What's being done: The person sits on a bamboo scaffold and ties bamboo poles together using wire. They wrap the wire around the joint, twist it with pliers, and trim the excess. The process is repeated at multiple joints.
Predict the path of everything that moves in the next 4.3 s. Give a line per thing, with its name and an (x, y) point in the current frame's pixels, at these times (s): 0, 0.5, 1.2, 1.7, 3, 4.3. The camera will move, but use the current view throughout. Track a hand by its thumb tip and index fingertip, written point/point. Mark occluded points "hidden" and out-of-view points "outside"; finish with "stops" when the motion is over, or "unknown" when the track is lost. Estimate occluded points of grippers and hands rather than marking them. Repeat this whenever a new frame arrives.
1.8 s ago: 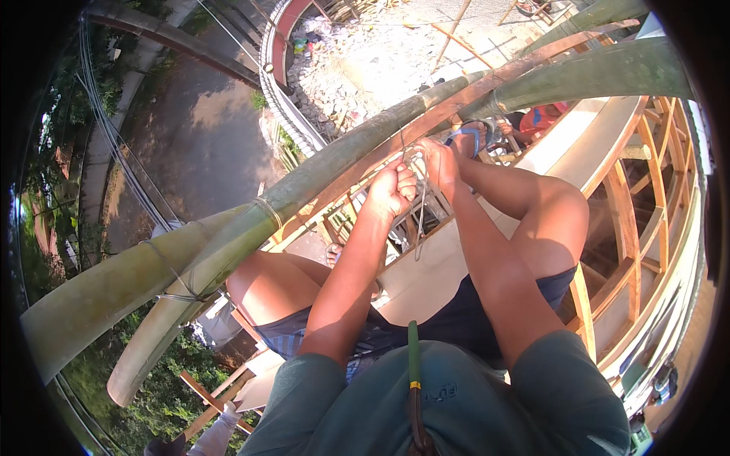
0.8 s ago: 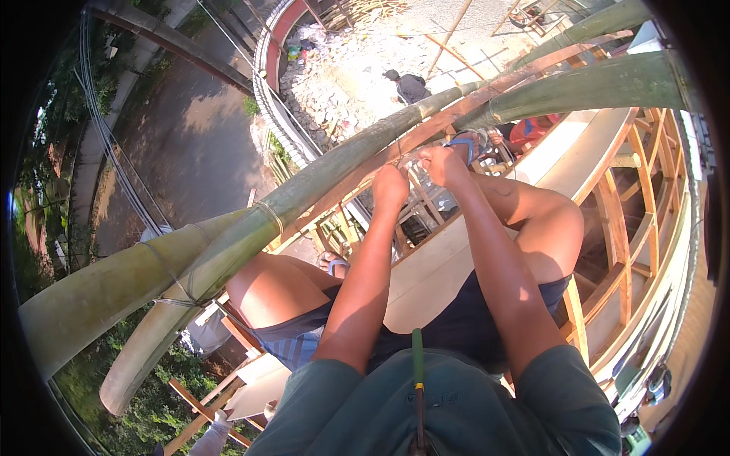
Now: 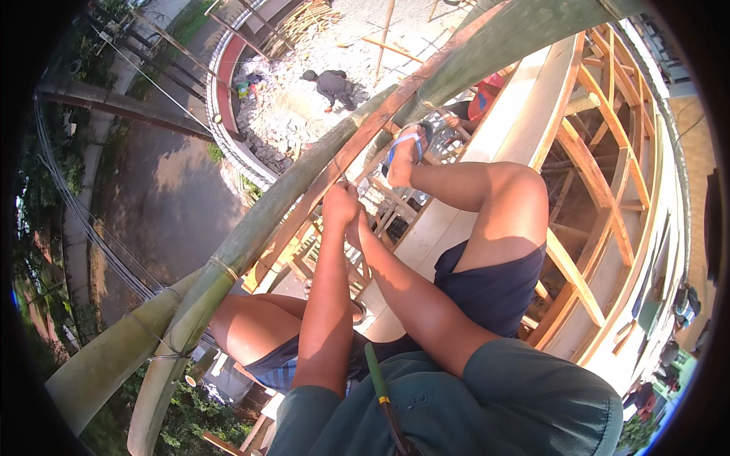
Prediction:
green-handled pliers: (384, 401) (419, 411) (497, 383) (564, 197) (394, 207) (401, 185)
thin tie wire: (347, 182) (359, 192) (361, 189) (370, 190) (382, 228) (380, 214)
left hand: (352, 184)/(348, 194) (344, 174)/(357, 174) (354, 174)/(360, 174) (356, 169)/(354, 173) (358, 182)/(370, 186) (364, 180)/(362, 178)
right hand: (346, 199)/(338, 201) (426, 432)/(374, 429) (462, 407)/(443, 424) (555, 226)/(531, 246) (385, 217)/(371, 212) (389, 212)/(388, 191)

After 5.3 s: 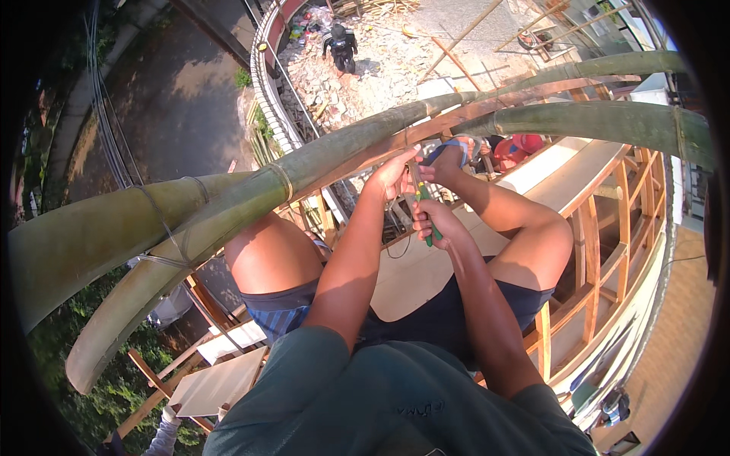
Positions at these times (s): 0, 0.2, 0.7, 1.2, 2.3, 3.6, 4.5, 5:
green-handled pliers: (422, 194) (427, 196) (435, 188) (437, 191) (442, 181) (431, 195) (443, 189) (425, 199)
thin tie wire: (405, 222) (423, 241) (430, 199) (425, 236) (440, 252) (418, 238) (440, 233) (406, 226)
left hand: (416, 146)/(422, 161) (419, 143)/(419, 153) (430, 150)/(425, 159) (428, 144)/(430, 155) (425, 141)/(426, 156) (420, 147)/(426, 156) (424, 145)/(428, 156) (425, 152)/(426, 163)
right hand: (416, 207)/(421, 210) (416, 209)/(420, 211) (435, 205)/(439, 207) (437, 202)/(434, 204) (442, 199)/(443, 197) (427, 214)/(428, 212) (449, 214)/(462, 203) (427, 217)/(425, 219)

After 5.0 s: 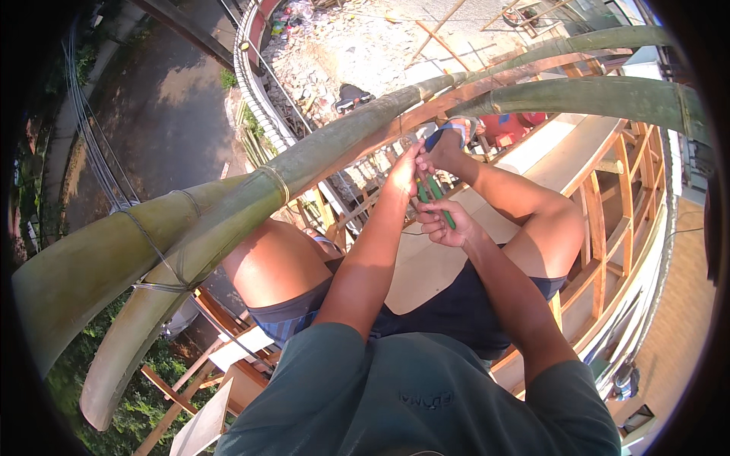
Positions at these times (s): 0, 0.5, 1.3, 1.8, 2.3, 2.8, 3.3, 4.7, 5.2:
green-handled pliers: (429, 188) (446, 182) (436, 186) (431, 184) (441, 180) (429, 189) (443, 203) (421, 192) (417, 182)
thin tie wire: (411, 217) (434, 215) (418, 187) (419, 185) (430, 171) (425, 202) (454, 217) (419, 218) (423, 233)
left hand: (426, 139)/(427, 151) (425, 138)/(433, 150) (417, 132)/(421, 146) (418, 135)/(425, 148) (420, 135)/(430, 146) (417, 135)/(421, 151) (434, 161)/(445, 168) (397, 155)/(398, 161) (393, 147)/(400, 152)
right hand: (432, 207)/(430, 209) (453, 205)/(461, 196) (440, 200)/(437, 210) (433, 205)/(438, 207) (442, 206)/(458, 180) (431, 208)/(428, 207) (443, 218)/(433, 210) (430, 236)/(414, 202) (428, 227)/(415, 198)

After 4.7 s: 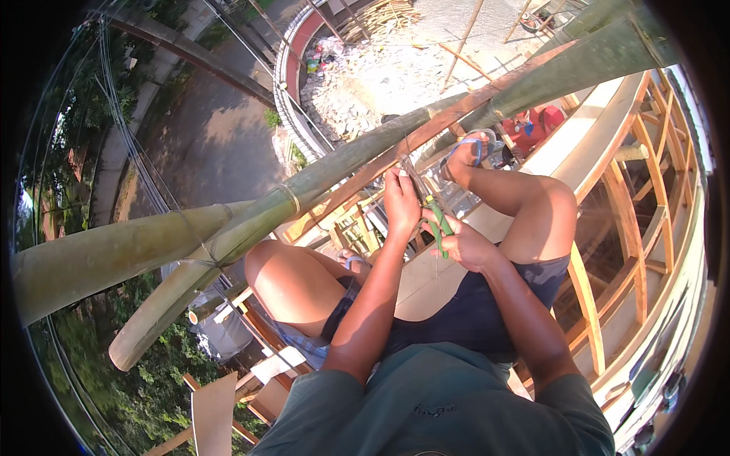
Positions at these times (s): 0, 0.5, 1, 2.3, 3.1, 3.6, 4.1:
green-handled pliers: (429, 203) (425, 195) (424, 192) (347, 216) (396, 234) (434, 243) (431, 234)
thin tie wire: (431, 228) (434, 241) (432, 231) (470, 208) (434, 225) (462, 228) (469, 230)
left hand: (402, 172)/(406, 177) (396, 165)/(405, 169) (413, 160)/(420, 166) (326, 168)/(371, 167) (411, 226)/(423, 213) (451, 254)/(459, 245) (444, 250)/(437, 248)
right hand: (441, 243)/(425, 214) (440, 235)/(426, 209) (427, 222)/(430, 207) (466, 169)/(463, 149) (394, 200)/(385, 185) (447, 227)/(436, 215) (455, 218)/(445, 206)

